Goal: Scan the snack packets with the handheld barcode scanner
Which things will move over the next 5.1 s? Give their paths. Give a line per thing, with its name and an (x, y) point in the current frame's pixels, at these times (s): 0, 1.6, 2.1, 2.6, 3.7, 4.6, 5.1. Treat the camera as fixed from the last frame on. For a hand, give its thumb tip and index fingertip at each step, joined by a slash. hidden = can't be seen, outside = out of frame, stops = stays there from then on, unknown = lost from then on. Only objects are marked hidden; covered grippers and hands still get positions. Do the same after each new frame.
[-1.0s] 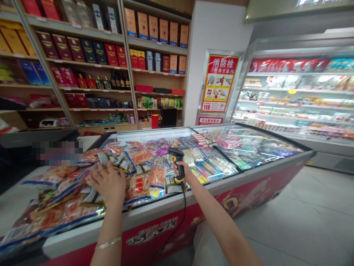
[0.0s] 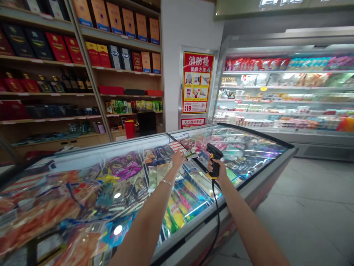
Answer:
black and yellow barcode scanner: (215, 160) (125, 222) outside (68, 207) (51, 227) (45, 231) (111, 186)
green and silver snack packet: (190, 155) (54, 197) outside outside hidden hidden hidden
orange snack packet with blue edges: hidden hidden hidden hidden outside outside (89, 181)
left hand: (184, 155)/(181, 149) (72, 197)/(76, 195) outside (24, 213)/(23, 210) outside outside (85, 184)/(88, 173)
right hand: (213, 160)/(212, 159) (115, 232)/(123, 224) outside (54, 214)/(64, 218) (33, 237)/(47, 238) (26, 242)/(43, 240) (104, 190)/(106, 181)

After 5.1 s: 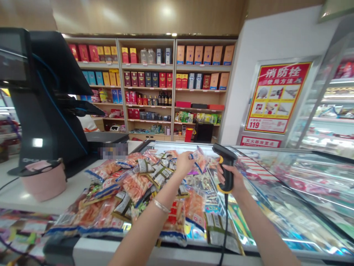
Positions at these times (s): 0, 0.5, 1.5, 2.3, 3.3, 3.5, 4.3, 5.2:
black and yellow barcode scanner: (226, 166) (248, 166) (205, 166) (193, 178) (193, 180) (194, 180) (219, 170) (275, 194)
orange snack packet with blue edges: (200, 159) (213, 163) (238, 172) stops
green and silver snack packet: hidden hidden (164, 167) (159, 155) (158, 154) (159, 154) (159, 149) (231, 182)
left hand: (195, 160)/(196, 155) (209, 160)/(208, 156) (163, 185)/(165, 163) (163, 159)/(161, 146) (162, 158)/(160, 145) (162, 158)/(160, 145) (165, 152)/(162, 139) (235, 191)/(230, 178)
right hand: (224, 166)/(220, 162) (245, 167)/(243, 165) (201, 166)/(202, 168) (187, 179)/(189, 184) (187, 182)/(189, 186) (187, 183)/(189, 186) (214, 171)/(211, 168) (271, 192)/(270, 191)

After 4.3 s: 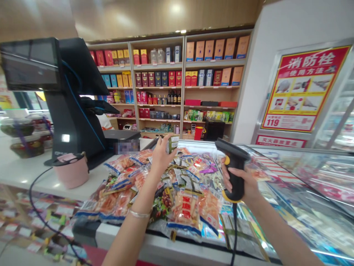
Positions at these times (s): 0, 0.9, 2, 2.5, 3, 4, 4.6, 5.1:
black and yellow barcode scanner: (235, 167) (301, 197) (276, 173) (204, 169) (205, 172) (203, 174) (204, 174) (258, 165)
green and silver snack packet: (170, 145) (246, 181) (244, 184) stops
green and silver snack packet: hidden hidden hidden (155, 157) (157, 157) (167, 152) (167, 151) (189, 160)
left hand: (176, 148)/(173, 135) (251, 191)/(245, 178) (214, 157)/(212, 146) (161, 154)/(150, 153) (163, 165)/(155, 155) (171, 159)/(169, 145) (170, 158)/(168, 145) (197, 171)/(195, 151)
right hand: (229, 168)/(225, 165) (296, 195)/(295, 194) (270, 175)/(267, 172) (200, 167)/(201, 172) (200, 172)/(201, 177) (197, 176)/(198, 179) (198, 174)/(199, 180) (253, 167)/(246, 161)

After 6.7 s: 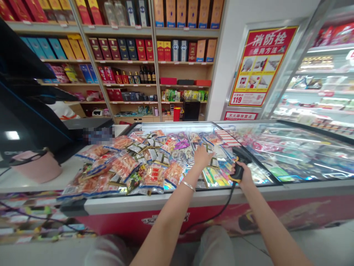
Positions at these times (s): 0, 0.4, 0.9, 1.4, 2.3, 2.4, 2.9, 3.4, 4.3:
black and yellow barcode scanner: (240, 163) (224, 170) (212, 175) (207, 170) (207, 171) (208, 171) (207, 173) (184, 154) (164, 163)
green and silver snack packet: hidden (155, 153) (157, 155) (163, 157) (163, 158) (164, 157) (162, 158) (152, 143) (154, 140)
left hand: (213, 152)/(202, 144) (167, 161)/(163, 153) (166, 162)/(161, 152) (167, 161)/(167, 156) (168, 160)/(168, 156) (168, 161)/(168, 156) (167, 161)/(167, 156) (156, 151)/(159, 146) (149, 150)/(152, 148)
right hand: (237, 162)/(237, 162) (220, 171)/(218, 167) (206, 175)/(205, 171) (202, 172)/(203, 172) (203, 172)/(204, 169) (203, 172)/(203, 169) (204, 171)/(204, 169) (179, 151)/(181, 155) (157, 161)/(162, 167)

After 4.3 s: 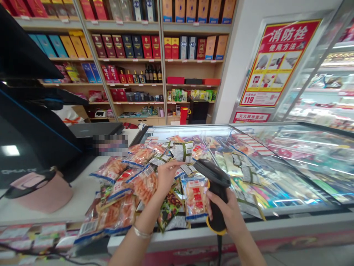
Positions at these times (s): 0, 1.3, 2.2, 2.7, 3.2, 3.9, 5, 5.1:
black and yellow barcode scanner: (215, 192) (231, 192) (289, 186) (285, 186) (290, 187) (210, 176) (217, 175) (217, 176)
green and silver snack packet: (183, 152) (182, 151) (250, 174) (251, 177) stops
green and silver snack packet: hidden hidden (184, 167) (184, 167) (184, 167) (173, 156) (189, 155) (189, 155)
left hand: (178, 165)/(182, 163) (179, 166)/(184, 164) (252, 187)/(251, 175) (253, 189)/(253, 175) (209, 173)/(210, 165) (191, 173)/(181, 161) (183, 160)/(189, 153) (183, 160)/(188, 152)
right hand: (206, 189)/(209, 196) (222, 193)/(225, 197) (282, 186)/(280, 184) (280, 185)/(277, 184) (282, 188)/(278, 182) (204, 174)/(206, 176) (214, 175)/(211, 173) (213, 175)/(211, 172)

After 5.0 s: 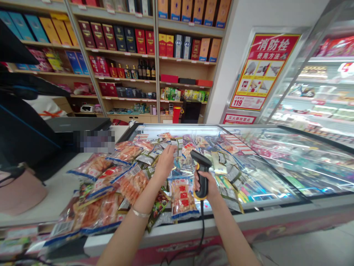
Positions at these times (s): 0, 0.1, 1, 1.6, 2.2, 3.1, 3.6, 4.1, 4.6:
black and yellow barcode scanner: (202, 172) (202, 173) (251, 174) (273, 175) (272, 174) (223, 171) (213, 169) (209, 171) (209, 172)
green and silver snack packet: (176, 153) (176, 153) (207, 157) (229, 156) (234, 155) stops
orange snack packet with blue edges: (202, 182) (202, 182) (202, 182) (202, 182) (202, 182) (202, 181) (186, 157) stops
left hand: (170, 158)/(177, 151) (170, 158)/(176, 150) (199, 163)/(203, 149) (242, 174)/(228, 156) (243, 172)/(230, 155) (203, 186)/(197, 163) (185, 158)/(184, 144) stops
right hand: (199, 172)/(197, 170) (199, 172)/(197, 169) (250, 175)/(247, 172) (271, 174)/(269, 173) (270, 173)/(270, 174) (220, 170)/(219, 173) (210, 168)/(209, 172) (205, 170)/(205, 174) (205, 171)/(206, 173)

